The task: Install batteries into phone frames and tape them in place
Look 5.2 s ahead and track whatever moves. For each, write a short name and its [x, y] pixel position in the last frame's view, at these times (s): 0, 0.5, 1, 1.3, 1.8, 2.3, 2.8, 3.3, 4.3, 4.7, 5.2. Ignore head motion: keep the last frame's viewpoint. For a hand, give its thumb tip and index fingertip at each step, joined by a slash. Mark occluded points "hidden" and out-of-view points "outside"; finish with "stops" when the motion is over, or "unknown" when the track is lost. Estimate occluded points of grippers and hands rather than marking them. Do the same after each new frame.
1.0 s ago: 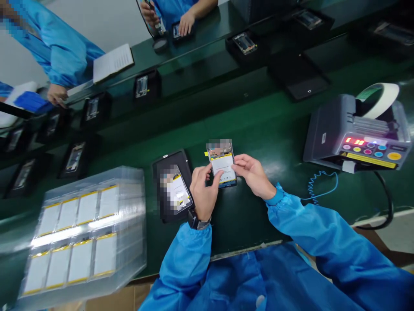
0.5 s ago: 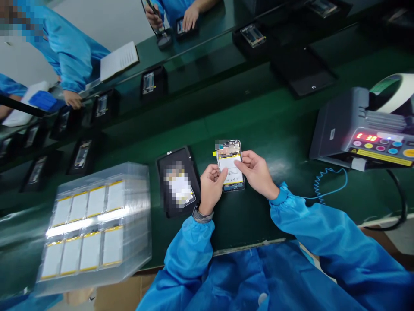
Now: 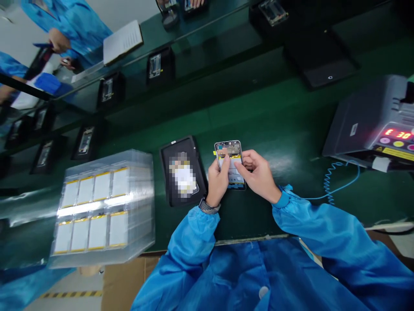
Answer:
open phone frame: [230, 165] [233, 166] [234, 167] [234, 167] [233, 168] [232, 168] [234, 169] [233, 169] [235, 171] [246, 172] [246, 171]
white battery with yellow edges: [231, 169] [235, 171] [236, 173] [236, 173] [235, 173] [235, 173] [236, 175] [235, 175] [237, 177] [247, 173] [247, 173]
left hand: [228, 156]/[232, 157] [234, 158]/[235, 159] [234, 159]/[235, 165] [234, 159]/[235, 165] [235, 159]/[236, 166] [234, 158]/[236, 162] [236, 160]/[235, 170] [235, 159]/[237, 164] [232, 159]/[237, 164] [249, 171]/[245, 162] [252, 172]/[245, 162]
right hand: [235, 163]/[237, 161] [238, 158]/[245, 164] [237, 159]/[243, 163] [238, 160]/[244, 164] [238, 160]/[244, 164] [238, 161]/[241, 164] [238, 162]/[247, 167] [240, 160]/[245, 167] [242, 163]/[241, 163] [303, 167]/[300, 172] [393, 166]/[389, 172]

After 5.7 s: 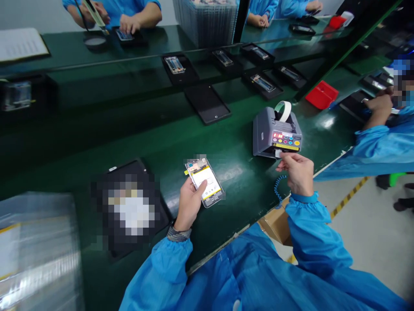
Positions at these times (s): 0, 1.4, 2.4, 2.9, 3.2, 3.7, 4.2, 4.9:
open phone frame: [204, 181] [197, 182] [197, 183] [198, 183] [198, 182] [212, 173] [232, 152] [202, 112]
white battery with yellow edges: [206, 183] [199, 184] [199, 185] [200, 185] [199, 184] [212, 175] [233, 154] [204, 114]
small piece of white tape: [279, 154] [214, 191] [213, 191] [212, 190] [210, 187] hidden hidden hidden
left hand: [209, 180]/[204, 173] [207, 180]/[202, 172] [206, 180]/[201, 173] [206, 179]/[201, 173] [205, 180]/[200, 173] [206, 175]/[199, 171] [215, 161]/[205, 156] [192, 114]/[184, 114]
right hand: [279, 154]/[281, 157] [214, 192]/[219, 193] [211, 191]/[216, 181] [207, 192]/[214, 186] [203, 190]/[206, 187] [205, 192]/[204, 185] [204, 175]/[203, 175] [212, 155]/[215, 163]

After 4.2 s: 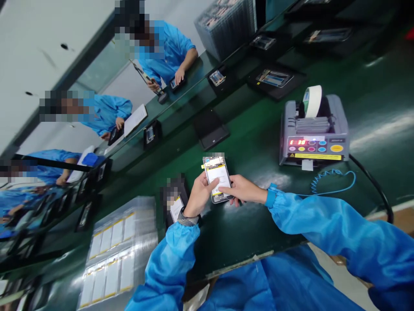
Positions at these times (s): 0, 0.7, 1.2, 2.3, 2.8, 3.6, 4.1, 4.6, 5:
open phone frame: [217, 178] [211, 131] [203, 127] [144, 166] stops
white battery with yellow edges: [218, 180] [212, 134] [203, 128] [146, 166] stops
open phone frame: [274, 78] [274, 78] [274, 78] [274, 78] [274, 78] [274, 78] [245, 88] [216, 97] [173, 184]
white battery with yellow edges: hidden hidden hidden [114, 279] [137, 249] [173, 202] stops
left hand: [222, 178]/[219, 171] [210, 131]/[205, 132] [198, 121]/[198, 125] [122, 273]/[112, 270] unknown
right hand: [217, 189]/[221, 188] [227, 169]/[232, 176] [229, 172]/[231, 178] [232, 177]/[237, 175] [206, 169]/[214, 168] [247, 97]/[259, 85] unknown

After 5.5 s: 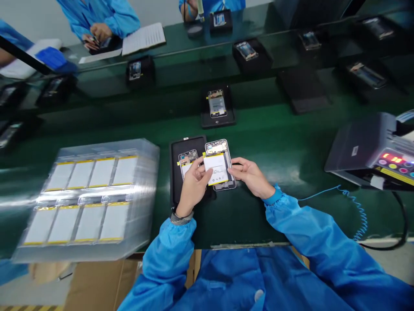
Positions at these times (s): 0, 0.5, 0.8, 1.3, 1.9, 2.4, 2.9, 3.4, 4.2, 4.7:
open phone frame: [221, 164] [221, 164] [221, 165] [218, 168] [228, 174] [226, 177] [227, 176] [229, 180] [226, 172] [232, 171]
white battery with yellow edges: [216, 168] [218, 169] [218, 170] [218, 172] [229, 178] [227, 183] [228, 182] [231, 186] [224, 175] [228, 173]
left hand: [216, 169]/[209, 156] [218, 171]/[207, 159] [216, 171]/[207, 161] [214, 169]/[204, 159] [228, 172]/[225, 168] [228, 167]/[225, 172] [228, 169]/[226, 171] [231, 171]/[227, 176] [227, 167]/[223, 163] [232, 172]/[225, 161]
right hand: [228, 170]/[229, 165] [228, 175]/[228, 166] [228, 176]/[228, 167] [227, 175]/[227, 168] [232, 164]/[231, 165] [231, 170]/[231, 171] [231, 171]/[233, 174] [232, 172]/[238, 180] [374, 191]/[372, 195] [383, 182]/[379, 189]

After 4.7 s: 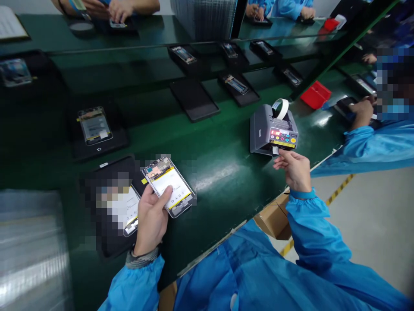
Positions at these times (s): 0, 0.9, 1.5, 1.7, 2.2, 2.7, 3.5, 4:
small piece of white tape: [276, 150] [267, 162] [187, 197] [187, 197] [186, 196] [185, 196] [184, 198] [178, 197]
right hand: [278, 151]/[279, 156] [266, 163]/[270, 163] [187, 197]/[194, 197] [187, 197]/[194, 196] [185, 198]/[194, 197] [185, 197]/[194, 197] [180, 203]/[190, 196] [172, 197]/[187, 197]

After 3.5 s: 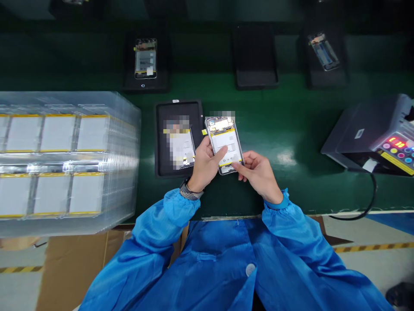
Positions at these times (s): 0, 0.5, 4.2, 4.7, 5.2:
open phone frame: [224, 144] [222, 145] [227, 47] stops
white battery with yellow edges: [226, 148] [224, 148] [228, 50] stops
open phone frame: [324, 52] [324, 52] [277, 50] [238, 129] [237, 129]
white battery with yellow edges: hidden hidden outside [238, 132] [239, 135]
left hand: [231, 146]/[222, 136] [228, 146]/[220, 135] outside/[0, 152] [239, 130]/[227, 124] [234, 133]/[231, 126]
right hand: [231, 165]/[238, 164] [229, 156]/[236, 163] [290, 52]/[293, 43] [253, 137]/[251, 131] [250, 139]/[249, 133]

